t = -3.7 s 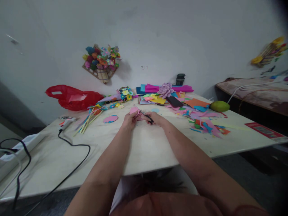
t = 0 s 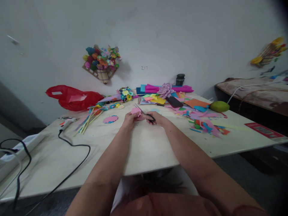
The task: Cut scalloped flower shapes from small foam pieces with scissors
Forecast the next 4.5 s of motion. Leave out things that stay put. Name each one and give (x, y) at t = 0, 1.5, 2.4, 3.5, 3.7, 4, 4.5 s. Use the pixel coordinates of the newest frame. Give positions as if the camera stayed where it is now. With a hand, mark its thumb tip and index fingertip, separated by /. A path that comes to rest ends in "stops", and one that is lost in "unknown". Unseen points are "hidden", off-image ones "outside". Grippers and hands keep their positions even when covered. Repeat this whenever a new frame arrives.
left hand: (140, 113)/(139, 112) (137, 110)/(135, 113) (134, 107)/(135, 113) (139, 113)/(138, 115) (138, 112)/(137, 113) (138, 113)/(136, 114) (140, 113)/(137, 116)

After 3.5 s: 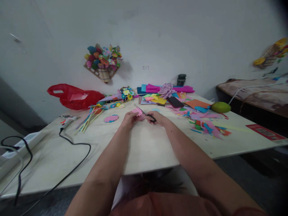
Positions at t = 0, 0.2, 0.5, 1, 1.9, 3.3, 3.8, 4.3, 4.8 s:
black-handled scissors: (145, 115) (145, 115) (145, 115) (146, 115) (149, 109) (145, 115) stops
right hand: (143, 118)/(147, 119) (143, 119)/(147, 120) (143, 118)/(147, 120) (143, 119)/(146, 118) (145, 114)/(146, 111) (142, 117)/(144, 120) stops

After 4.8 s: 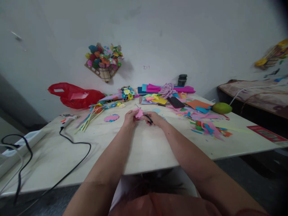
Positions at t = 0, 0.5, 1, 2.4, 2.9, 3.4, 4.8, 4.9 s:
black-handled scissors: (144, 115) (144, 115) (144, 115) hidden (151, 109) (150, 110) (144, 114) (143, 114)
left hand: (139, 110)/(137, 111) (139, 110)/(138, 110) (139, 110)/(139, 109) (139, 110)/(137, 111) (142, 113)/(140, 114) (141, 110)/(143, 113) (140, 112)/(139, 111) (140, 112)/(139, 111)

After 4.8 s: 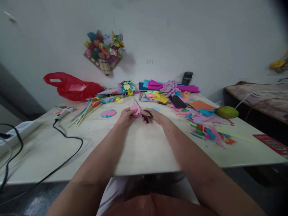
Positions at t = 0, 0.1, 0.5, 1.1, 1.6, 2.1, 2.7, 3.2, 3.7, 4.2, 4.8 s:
black-handled scissors: (142, 112) (141, 112) (148, 113) stops
right hand: (139, 112)/(142, 117) (138, 112)/(141, 117) (146, 114)/(148, 118) (146, 119)/(149, 121) stops

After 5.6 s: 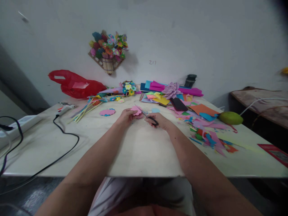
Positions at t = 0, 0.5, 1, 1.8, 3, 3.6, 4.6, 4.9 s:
black-handled scissors: (146, 116) (146, 116) (147, 116) (147, 116) (151, 111) (151, 110) (150, 111) (147, 114)
pink scalloped foam flower: (136, 111) (137, 113) (137, 114) (141, 116) (144, 120) (141, 116) (138, 113) (137, 111)
left hand: (138, 112)/(139, 111) (139, 113)/(140, 112) (141, 113)/(141, 113) (142, 113)/(141, 114) (145, 119)/(142, 121) (144, 115)/(143, 115) (142, 113)/(140, 112) (141, 110)/(139, 110)
right hand: (145, 120)/(146, 121) (145, 120)/(146, 120) (146, 121)/(147, 121) (144, 120)/(147, 121) (147, 116)/(148, 111) (145, 114)/(147, 110) (145, 117)/(147, 113) (144, 117)/(146, 119)

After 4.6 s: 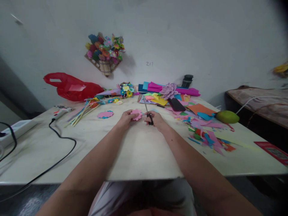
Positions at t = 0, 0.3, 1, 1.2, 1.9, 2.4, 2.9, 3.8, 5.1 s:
right hand: (143, 119)/(145, 115) (143, 118)/(145, 120) (142, 120)/(145, 122) (141, 120)/(145, 122) (141, 120)/(145, 122) (142, 119)/(145, 122) (141, 119)/(144, 121) (140, 121)/(144, 121) (143, 120)/(146, 123)

